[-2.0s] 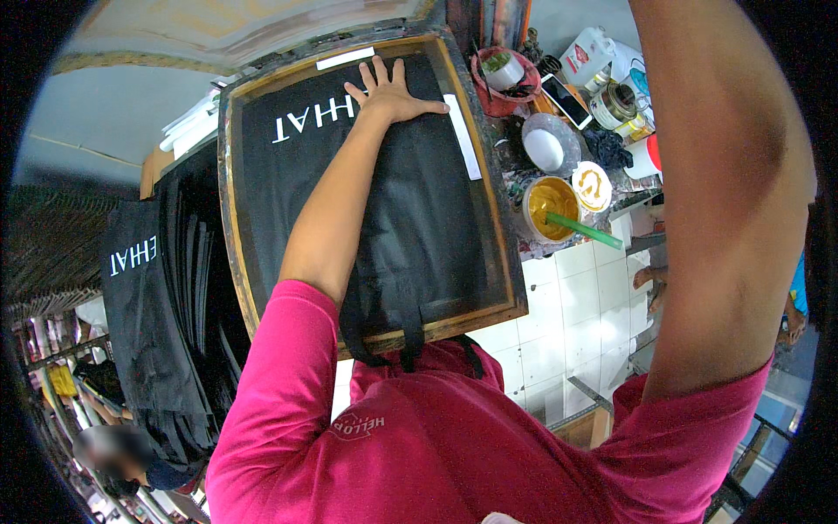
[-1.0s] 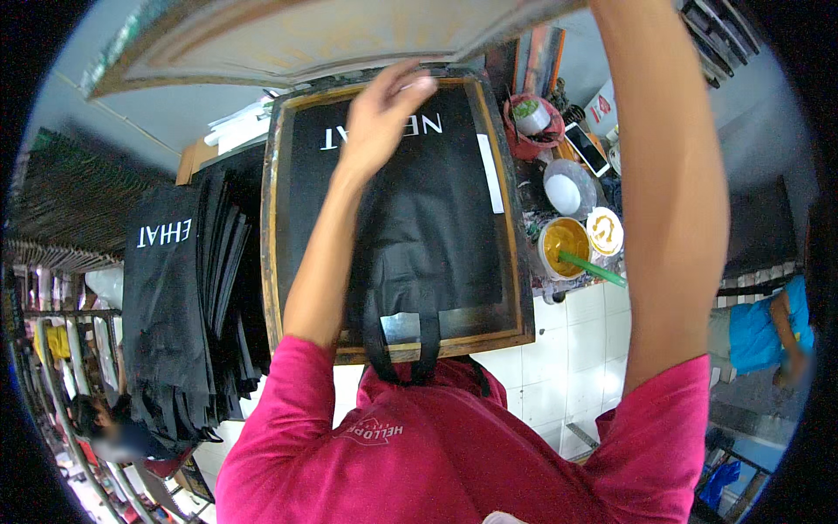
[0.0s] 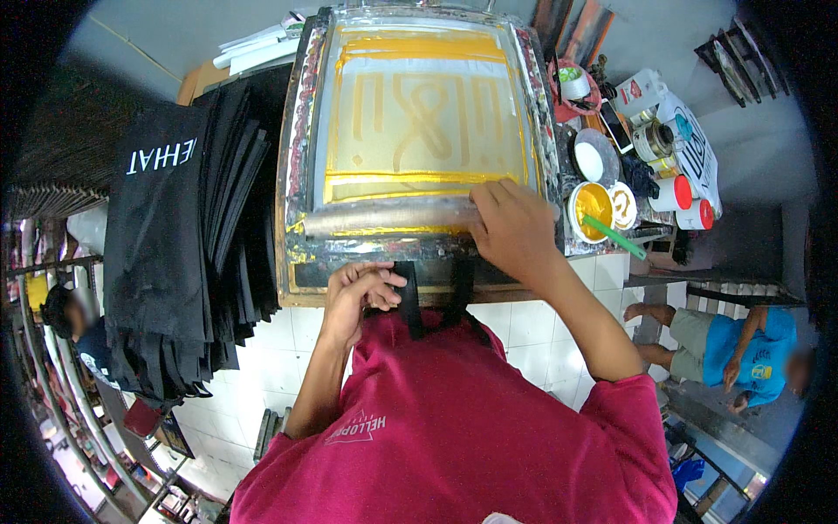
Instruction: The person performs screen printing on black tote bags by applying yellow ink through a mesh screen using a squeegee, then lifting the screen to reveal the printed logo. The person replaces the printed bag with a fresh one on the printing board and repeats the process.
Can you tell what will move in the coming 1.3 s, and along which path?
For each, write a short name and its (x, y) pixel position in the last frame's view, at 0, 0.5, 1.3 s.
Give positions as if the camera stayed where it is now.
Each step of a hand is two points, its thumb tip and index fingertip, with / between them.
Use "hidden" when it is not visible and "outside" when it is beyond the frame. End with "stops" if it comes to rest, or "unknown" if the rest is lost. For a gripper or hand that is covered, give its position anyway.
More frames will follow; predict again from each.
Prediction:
screen printing frame with yellow-inked mesh: (419, 128) (419, 131) (424, 148)
wooden squeegee: (422, 215) (410, 24) (408, 78)
left hand: (379, 275)/(389, 266) (363, 274)/(390, 271) (365, 89)/(357, 72)
right hand: (467, 215)/(480, 196) (448, 36)/(456, 16) (435, 97)/(469, 76)

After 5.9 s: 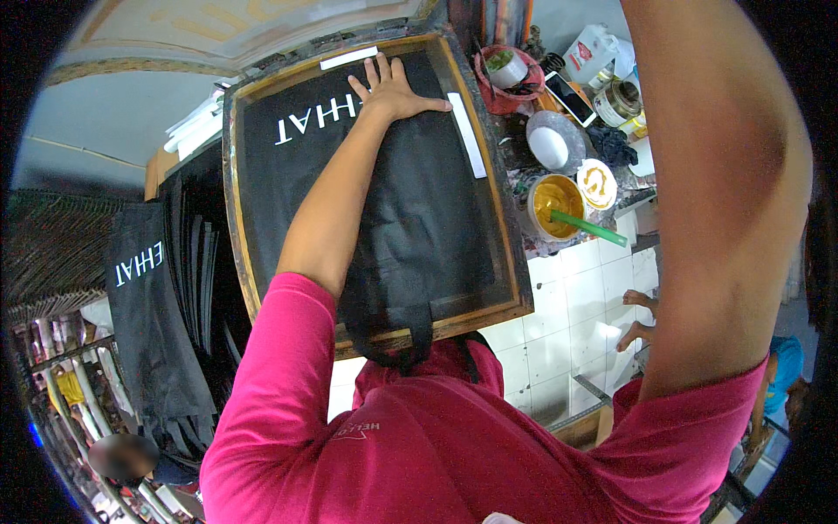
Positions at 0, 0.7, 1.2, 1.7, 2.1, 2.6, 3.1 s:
screen printing frame with yellow-inked mesh: hidden hidden (315, 178) (344, 182) (352, 184) (359, 186) (359, 186)
wooden squeegee: hidden hidden (300, 210) (360, 275) (337, 168) (322, 81) (325, 139)
black tote bag with white lettering: (376, 203) (381, 196) (373, 337) stops
left hand: (448, 112)/(398, 58) (450, 95)/(391, 46) (290, 315)/(314, 316) (338, 321)/(351, 311) (338, 330)/(353, 319) (304, 283)/(316, 268) (285, 164)/(277, 149)

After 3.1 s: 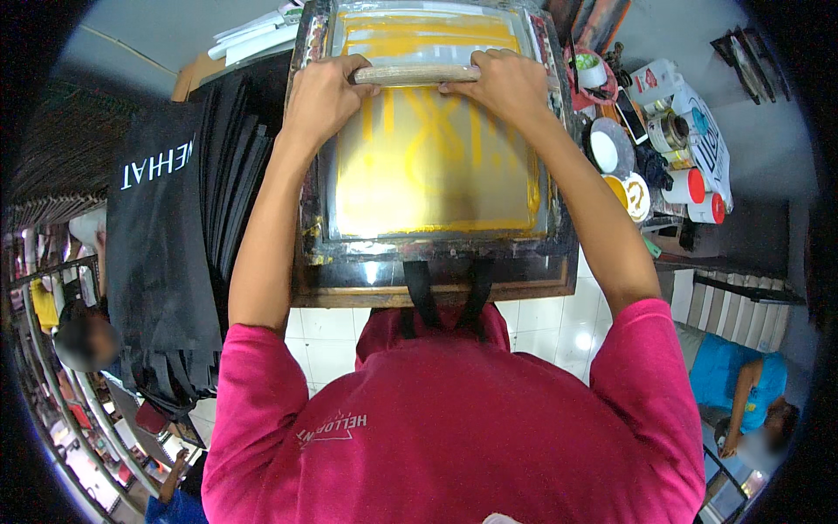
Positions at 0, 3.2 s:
left hand: (374, 85)/(367, 68) (196, 248)/(188, 245)

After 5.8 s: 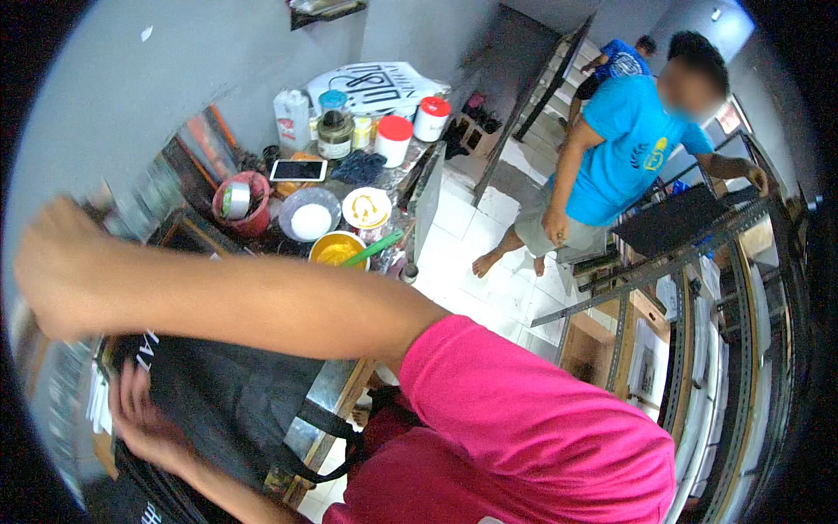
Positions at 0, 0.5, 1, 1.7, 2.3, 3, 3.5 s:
screen printing frame with yellow-inked mesh: (63, 354) (202, 359) (203, 373) (204, 370) (202, 379) stops
wooden squeegee: hidden (230, 397) (255, 429) (125, 310) (144, 333) (239, 421) (260, 428)
left hand: (116, 400)/(113, 372) (267, 466)/(273, 459) (278, 467)/(280, 456) (277, 484)/(283, 468) (138, 368)/(126, 363) (230, 463)/(214, 454) (269, 477)/(206, 486)
right hand: (65, 317)/(68, 289) (236, 386)/(224, 380) (267, 408)/(258, 404) (141, 299)/(130, 279) (162, 329)/(164, 288) (262, 398)/(257, 369) (282, 396)/(270, 393)

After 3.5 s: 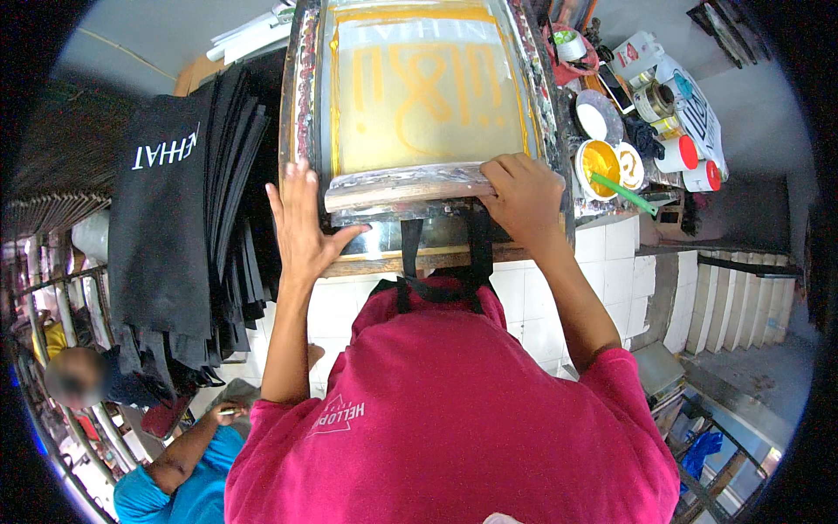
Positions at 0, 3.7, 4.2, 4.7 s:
screen printing frame with yellow-inked mesh: (424, 98) hidden hidden outside
black tote bag with white lettering: (157, 216) (431, 133) (434, 128) (414, 255)
left hand: (363, 227)/(311, 168) (511, 68)/(475, 15) (516, 64)/(477, 11) outside

